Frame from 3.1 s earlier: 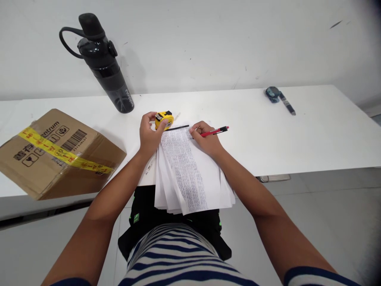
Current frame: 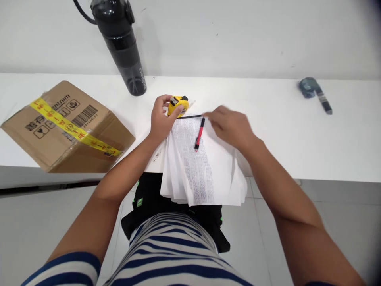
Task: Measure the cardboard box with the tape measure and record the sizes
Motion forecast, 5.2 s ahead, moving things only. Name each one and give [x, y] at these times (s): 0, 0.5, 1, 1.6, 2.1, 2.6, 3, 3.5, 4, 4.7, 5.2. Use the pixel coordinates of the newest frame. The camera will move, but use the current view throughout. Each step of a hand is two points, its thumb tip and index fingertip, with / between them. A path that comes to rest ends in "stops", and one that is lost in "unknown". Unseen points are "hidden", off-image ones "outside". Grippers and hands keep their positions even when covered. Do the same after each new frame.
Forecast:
red pen: [200, 133] [246, 122] [230, 124] [231, 124] [232, 122] [232, 123] [212, 119] [208, 118] [208, 118] [208, 118] [199, 113]
left hand: [181, 108]/[173, 99] [182, 112]/[172, 100] [181, 112]/[172, 100] [181, 110]/[171, 99] [180, 110]/[171, 98] [180, 111]/[171, 99] [177, 108]/[168, 98] [164, 99]/[159, 99] [164, 98]/[159, 100] [166, 101]/[158, 105] [165, 102]/[158, 114]
right hand: [210, 123]/[201, 120] [216, 119]/[217, 116] [205, 119]/[208, 131] [206, 123]/[210, 134] [207, 122]/[210, 133] [207, 121]/[208, 131] [218, 116]/[216, 110] [213, 117]/[210, 121] [213, 116]/[211, 122] [212, 116]/[210, 123] [205, 119]/[201, 124]

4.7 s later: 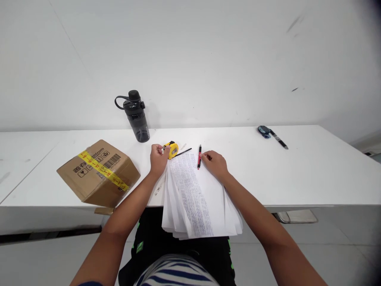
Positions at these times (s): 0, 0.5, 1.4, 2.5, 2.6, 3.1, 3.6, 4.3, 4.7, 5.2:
yellow tape measure: [173, 149] [171, 150] [170, 149] [212, 205] [204, 206] [179, 212] [178, 208] [187, 193] [203, 176] [191, 187]
red pen: [199, 156] [192, 153] stops
left hand: [168, 146]/[162, 149] [167, 147]/[162, 155] [166, 152]/[162, 155] [167, 208]/[155, 213] [167, 209]/[154, 214] [166, 210]/[160, 213] [167, 206]/[159, 210] [175, 201]/[168, 204] [179, 184]/[175, 185] [196, 198]/[194, 178]
right hand: [202, 154]/[203, 159] [197, 158]/[195, 161] [195, 161]/[192, 153] [217, 203]/[210, 194] [209, 205]/[200, 196] [185, 214]/[177, 204] [181, 211]/[176, 196] [195, 194]/[187, 187] [205, 182]/[206, 175] [201, 184]/[191, 177]

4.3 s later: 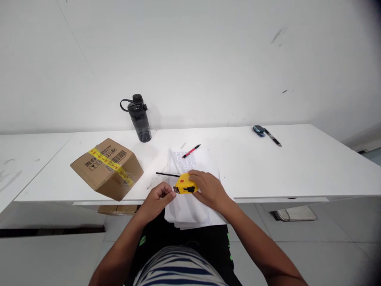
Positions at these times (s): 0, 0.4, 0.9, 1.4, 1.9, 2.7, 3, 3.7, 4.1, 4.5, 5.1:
yellow tape measure: [186, 185] [201, 171] [190, 181] [189, 182] [189, 185] [189, 184] [189, 184] [189, 184] [189, 184] [189, 184] [184, 175]
red pen: [191, 151] [191, 151] [191, 151] [194, 140] [209, 157] [209, 158] [209, 158] [210, 157] [210, 157] [212, 158] [192, 148]
left hand: [176, 191]/[170, 195] [179, 176]/[176, 178] [195, 190]/[193, 173] [193, 195]/[192, 173] [190, 196]/[193, 178] stops
right hand: [194, 186]/[187, 180] [203, 176]/[204, 170] [200, 178]/[190, 172] [197, 147]/[195, 146] [195, 155]/[198, 163] [194, 157]/[201, 165] [195, 156]/[202, 165] [195, 156]/[201, 165] [196, 156]/[202, 164] [197, 154]/[199, 163] [200, 166]/[189, 157]

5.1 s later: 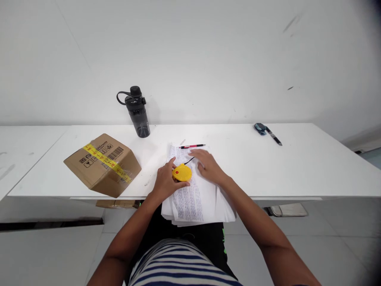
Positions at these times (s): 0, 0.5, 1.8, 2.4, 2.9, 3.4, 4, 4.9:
yellow tape measure: [182, 172] [178, 184] hidden [100, 162] [120, 159] [126, 164] [123, 164] [95, 176]
blue wristwatch: [260, 128] [260, 128] [257, 125] [205, 131] [183, 139] stops
left hand: [190, 185]/[176, 157] [169, 189]/[167, 167] unknown
right hand: [199, 164]/[188, 154] [187, 188]/[172, 176] [255, 127]/[257, 120] [207, 134]/[208, 128] [147, 152]/[150, 132] [111, 178]/[120, 160] [104, 182]/[124, 168] [101, 188]/[84, 166]

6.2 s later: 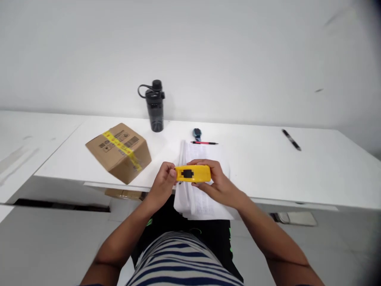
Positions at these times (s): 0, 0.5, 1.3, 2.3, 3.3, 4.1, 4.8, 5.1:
yellow tape measure: [193, 173] [195, 146] [195, 147] [195, 147] [193, 145] stops
red pen: [204, 143] [203, 140] [230, 155] stops
left hand: [175, 170]/[178, 173] [202, 145]/[192, 145] [201, 133]/[198, 129] [197, 136]/[199, 130] [199, 151]/[191, 133] [195, 155]/[185, 133] [195, 155]/[188, 136] [196, 155]/[189, 139]
right hand: [192, 185]/[195, 165] [212, 141]/[210, 137] [220, 145]/[213, 155] [212, 150]/[216, 160] [213, 150]/[220, 160] [211, 151]/[218, 161] stops

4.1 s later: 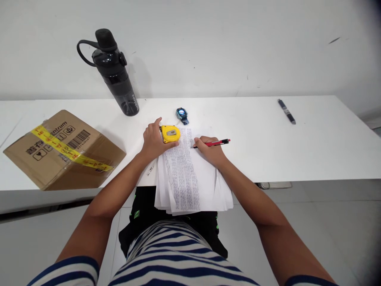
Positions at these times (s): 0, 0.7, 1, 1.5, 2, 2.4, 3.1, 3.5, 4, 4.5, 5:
yellow tape measure: [171, 134] [171, 134] [171, 134] [171, 134] [168, 136] [167, 144] [83, 190] [88, 172] [82, 173] [83, 130] [75, 119]
red pen: [213, 144] [214, 144] [214, 143] [215, 142] [201, 141] [190, 145] [158, 158] stops
left hand: [176, 144]/[162, 118] [176, 145]/[166, 121] [177, 145]/[167, 126] [177, 145]/[167, 125] [172, 146]/[165, 127] [172, 160]/[151, 127] [5, 129]/[1, 130] [26, 129]/[34, 139] [45, 140]/[31, 149] unknown
right hand: [194, 139]/[201, 150] [196, 139]/[200, 150] [196, 139]/[199, 150] [198, 138]/[199, 148] [199, 136]/[196, 131] [165, 145]/[171, 122] [68, 201]/[65, 175] [67, 187]/[69, 165] [58, 188]/[62, 162] [100, 138]/[85, 117] [94, 125]/[70, 118]

